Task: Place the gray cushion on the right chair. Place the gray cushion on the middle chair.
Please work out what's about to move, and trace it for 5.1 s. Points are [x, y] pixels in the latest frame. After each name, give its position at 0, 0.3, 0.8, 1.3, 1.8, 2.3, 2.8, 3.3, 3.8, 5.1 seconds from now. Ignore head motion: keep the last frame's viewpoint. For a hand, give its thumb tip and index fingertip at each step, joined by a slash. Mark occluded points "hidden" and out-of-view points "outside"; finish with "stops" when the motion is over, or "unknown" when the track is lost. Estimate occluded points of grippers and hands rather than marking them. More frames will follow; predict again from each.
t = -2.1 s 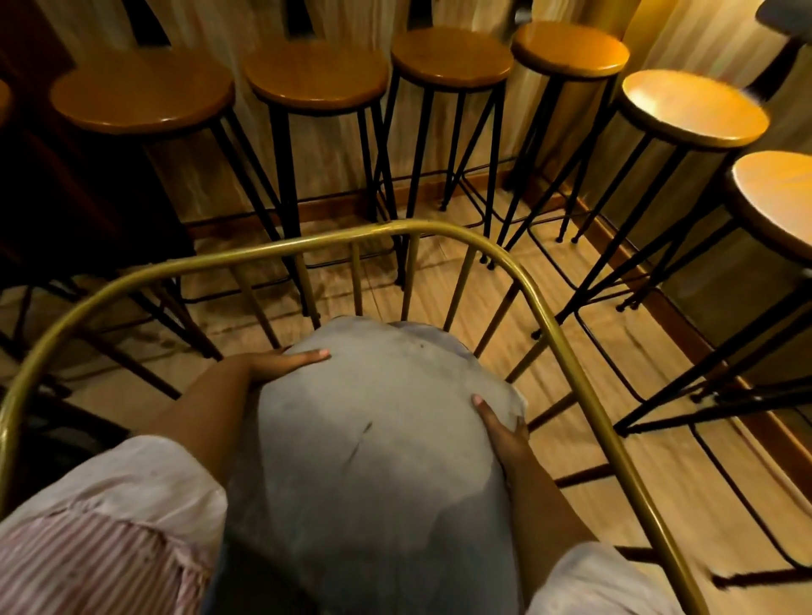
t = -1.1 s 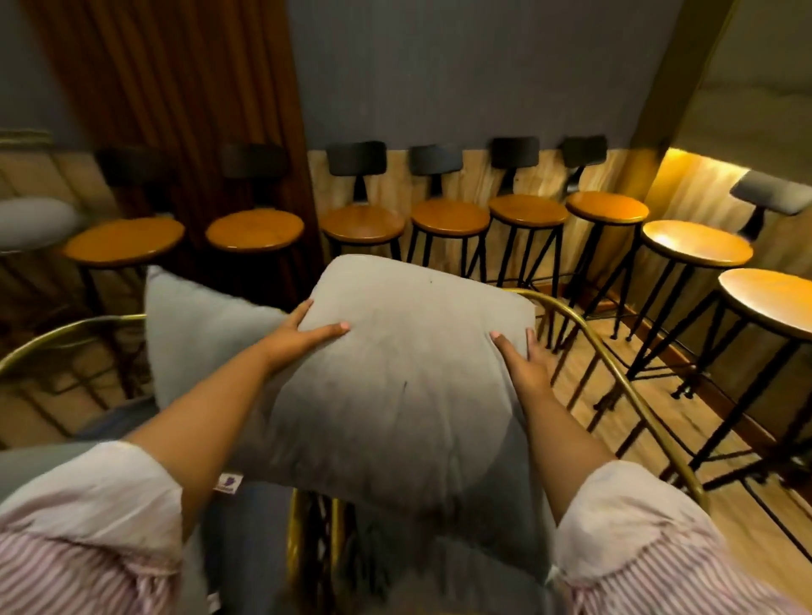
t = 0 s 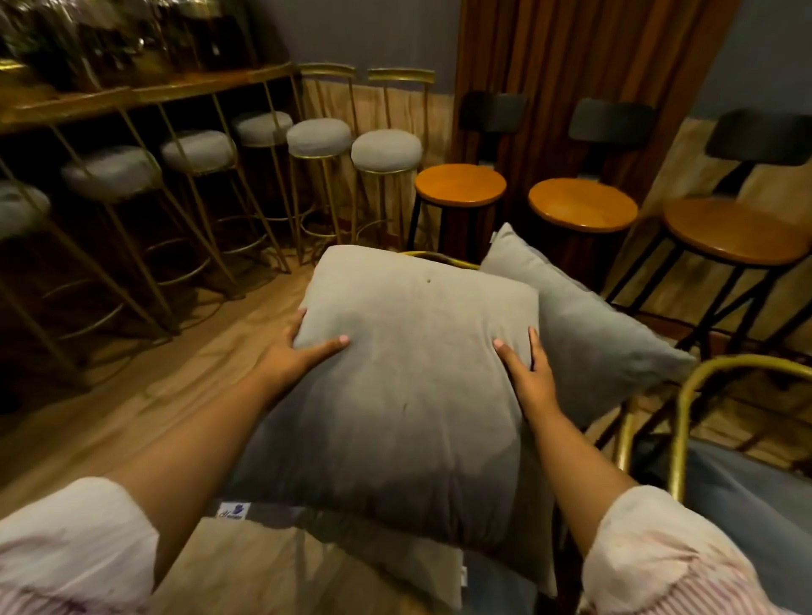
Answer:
gray cushion with small dark spot: [406, 393] [400, 405] [397, 416] [364, 375] stops
blue-gray cushion: [755, 520] [755, 520] [755, 520] [755, 520] [755, 520] outside outside outside outside [739, 525]
left hand: [348, 336]/[307, 308] [367, 358]/[327, 321] [357, 371]/[317, 329] [487, 394]/[474, 386] outside/[787, 597] [803, 563]/[748, 517] [793, 577]/[688, 500] outside/[761, 541] outside/[740, 547] outside
right hand: [498, 342]/[532, 326] [452, 346]/[495, 332] [435, 358]/[472, 345] [566, 407]/[573, 395] outside outside outside outside outside outside

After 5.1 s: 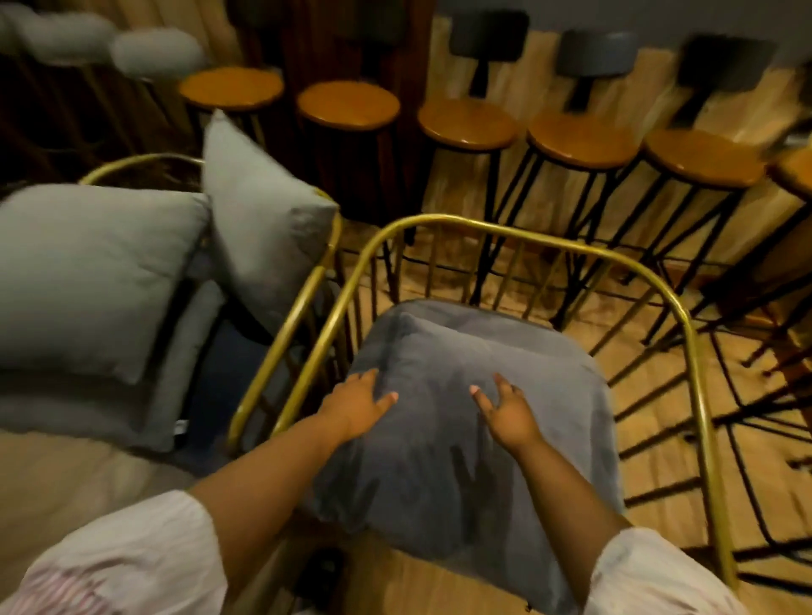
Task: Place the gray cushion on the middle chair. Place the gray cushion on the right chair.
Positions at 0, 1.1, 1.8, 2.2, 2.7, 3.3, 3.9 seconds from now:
gray cushion with small dark spot: [89, 276] [89, 276] [79, 287] [62, 278] [89, 252] [341, 359] [500, 283]
left hand: [405, 391]/[380, 373] outside outside outside outside [246, 225]/[256, 215] [442, 182]/[416, 182]
right hand: [472, 389]/[495, 376] [90, 217]/[142, 216] [118, 228]/[190, 224] [93, 210]/[170, 219] [128, 197]/[214, 202] [416, 318]/[532, 324] [611, 232]/[662, 246]

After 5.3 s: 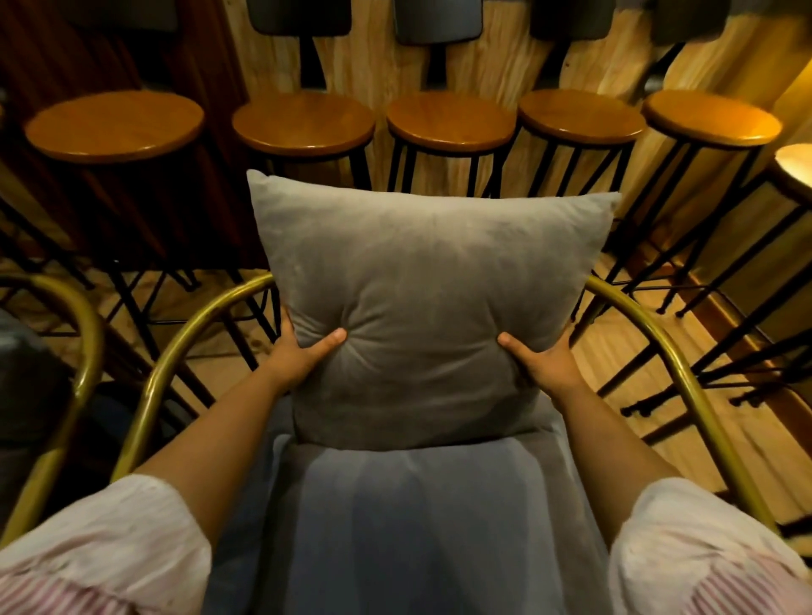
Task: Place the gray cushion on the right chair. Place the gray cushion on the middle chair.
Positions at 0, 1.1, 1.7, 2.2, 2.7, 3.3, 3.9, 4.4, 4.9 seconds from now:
gray cushion with zipper seam: [28, 399] [28, 399] [28, 399] [28, 399] [27, 381] [26, 381] outside outside [403, 593]

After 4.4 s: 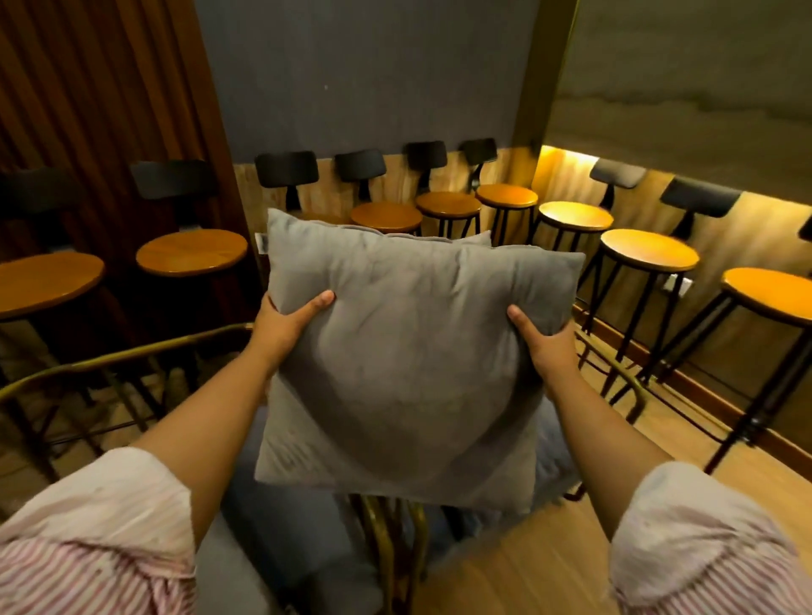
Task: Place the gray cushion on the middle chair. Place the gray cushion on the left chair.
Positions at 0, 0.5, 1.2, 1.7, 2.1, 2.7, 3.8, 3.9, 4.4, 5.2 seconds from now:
gray cushion with zipper seam: [412, 361] [488, 348] [494, 370] [496, 359] [504, 359] stops
flat gray cushion: [228, 577] [228, 577] [228, 577] [228, 577] [228, 577] [228, 577] outside outside [219, 564] [244, 590]
left hand: [328, 290]/[283, 279] [434, 275]/[394, 281] [467, 316]/[427, 306] [468, 328]/[434, 317] [452, 350]/[427, 344] [112, 584]/[54, 587] outside outside [48, 576]/outside [89, 580]/[24, 609]
right hand: [510, 308]/[557, 303] [558, 282]/[589, 285] [520, 315]/[538, 309] [519, 319]/[529, 309] [478, 337]/[473, 319] [231, 481]/[237, 450] [164, 527]/[206, 514] [170, 527]/[211, 512] [205, 469]/[246, 447] [237, 493]/[278, 478]

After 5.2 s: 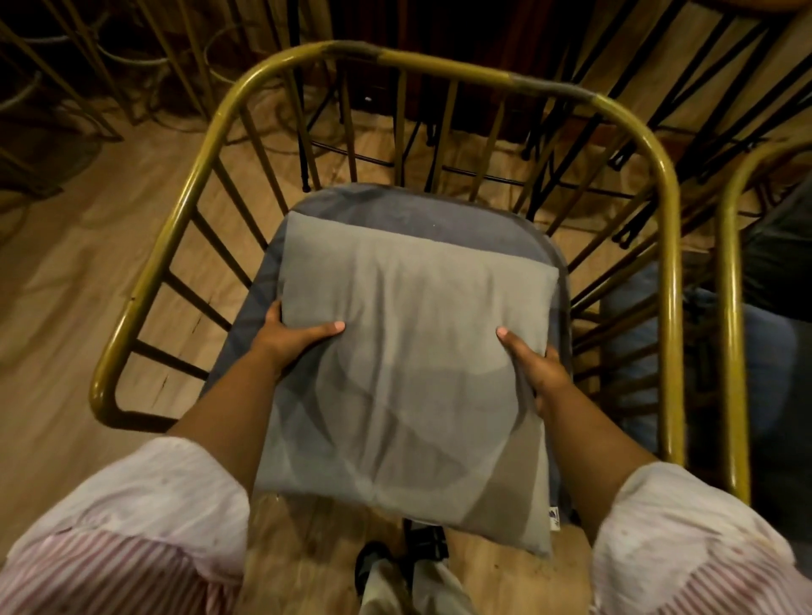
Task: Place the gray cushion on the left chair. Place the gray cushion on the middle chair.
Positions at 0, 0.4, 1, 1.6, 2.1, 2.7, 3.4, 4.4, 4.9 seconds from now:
gray cushion with zipper seam: outside outside outside outside outside outside outside [468, 248] outside
flat gray cushion: [412, 374] [405, 370] [339, 278] stops
left hand: [341, 321]/[285, 300] [356, 321]/[319, 291] [734, 330]/[660, 268] outside outside outside outside [308, 106]/[192, 39] outside
right hand: [498, 332]/[533, 336] [500, 333]/[540, 327] outside outside outside outside outside [699, 139]/[654, 163] outside

